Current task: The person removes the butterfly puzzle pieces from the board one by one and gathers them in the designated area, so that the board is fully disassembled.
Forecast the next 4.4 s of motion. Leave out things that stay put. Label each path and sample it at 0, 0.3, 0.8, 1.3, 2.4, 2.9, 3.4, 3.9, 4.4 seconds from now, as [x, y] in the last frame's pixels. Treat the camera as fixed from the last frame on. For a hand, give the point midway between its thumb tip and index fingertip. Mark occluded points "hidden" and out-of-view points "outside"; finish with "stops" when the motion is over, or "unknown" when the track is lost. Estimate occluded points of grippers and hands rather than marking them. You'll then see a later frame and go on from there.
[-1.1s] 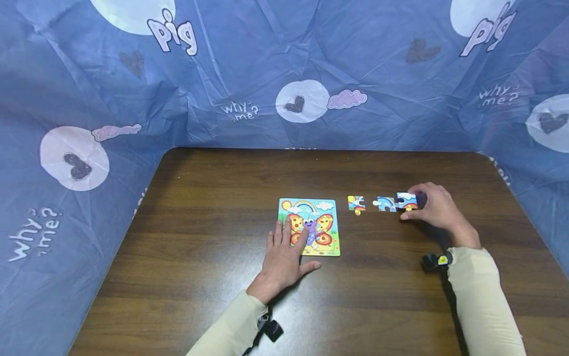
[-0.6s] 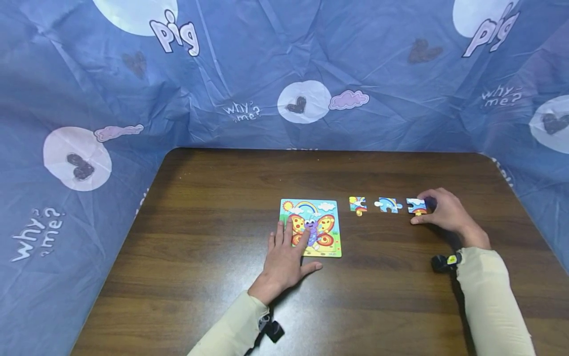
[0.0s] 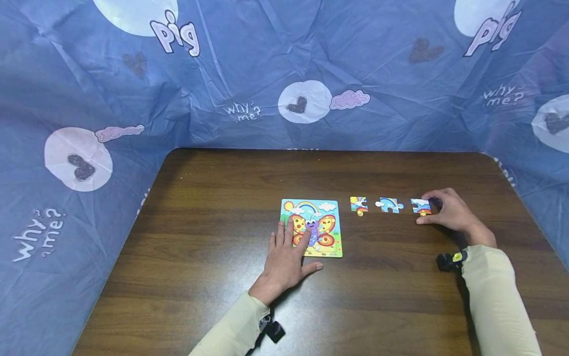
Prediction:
right hand: [409, 209] [410, 209] [410, 209] [402, 195] [297, 212] [290, 220] stops

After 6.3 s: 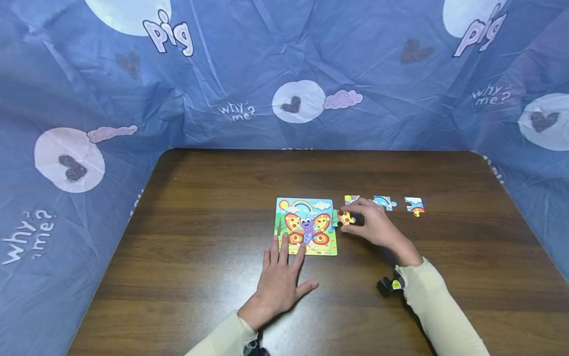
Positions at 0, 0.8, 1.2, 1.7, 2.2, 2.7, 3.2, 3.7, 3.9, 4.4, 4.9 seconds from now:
green and spotted-wing puzzle piece: [343, 219] [359, 227] stops
right hand: [335, 217] [351, 224] [351, 225] [351, 225] [340, 216] [310, 215] [300, 222] stops

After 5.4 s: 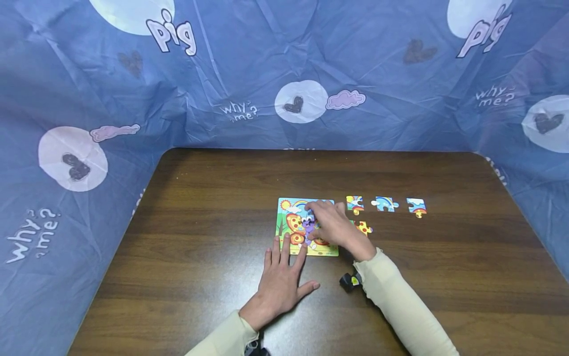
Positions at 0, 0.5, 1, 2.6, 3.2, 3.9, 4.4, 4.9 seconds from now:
purple butterfly-face puzzle piece: [308, 223] [311, 220] [319, 216] [391, 227] stops
right hand: [302, 221] [305, 217] [316, 214] [382, 223] [384, 226] stops

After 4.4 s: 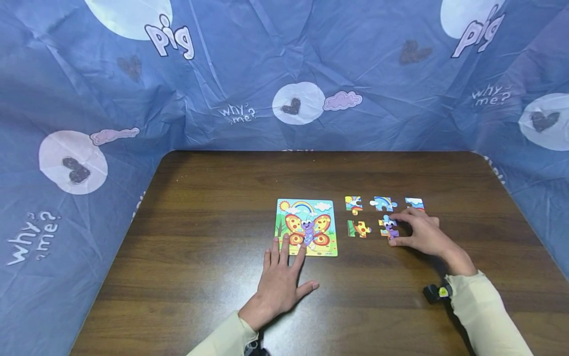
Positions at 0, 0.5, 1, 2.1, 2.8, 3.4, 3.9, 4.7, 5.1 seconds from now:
right hand: [381, 227] [383, 228] [381, 223] [310, 219] [304, 229] [305, 228] [306, 229] [310, 224] [310, 222]

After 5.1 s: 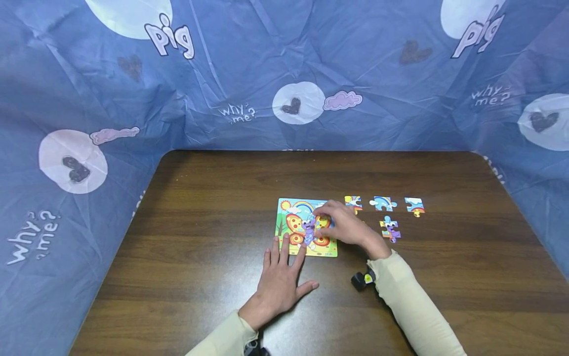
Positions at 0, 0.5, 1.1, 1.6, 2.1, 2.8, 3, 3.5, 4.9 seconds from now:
spotted-wing puzzle piece with purple tab: [323, 223] [329, 221] [371, 219] [406, 223] [421, 227] [421, 233] stops
right hand: [310, 222] [318, 220] [356, 218] [387, 220] [404, 225] [404, 231] [404, 230] [403, 229] [349, 212]

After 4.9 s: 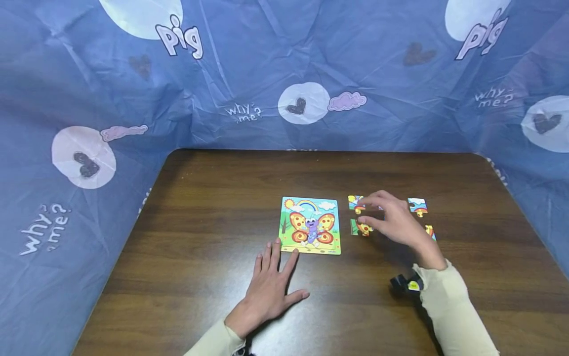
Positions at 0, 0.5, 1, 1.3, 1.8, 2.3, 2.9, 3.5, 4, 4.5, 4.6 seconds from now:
green lower-wing corner puzzle piece: [292, 239] [292, 239] [292, 239] [290, 238] [291, 238] [291, 237] [289, 236] [290, 234] [299, 228] [325, 228] [329, 228]
right hand: [352, 211] [294, 225] [284, 231] [284, 232] [283, 235] [285, 234] [285, 233] [285, 233] [292, 227] [315, 226] [320, 227]

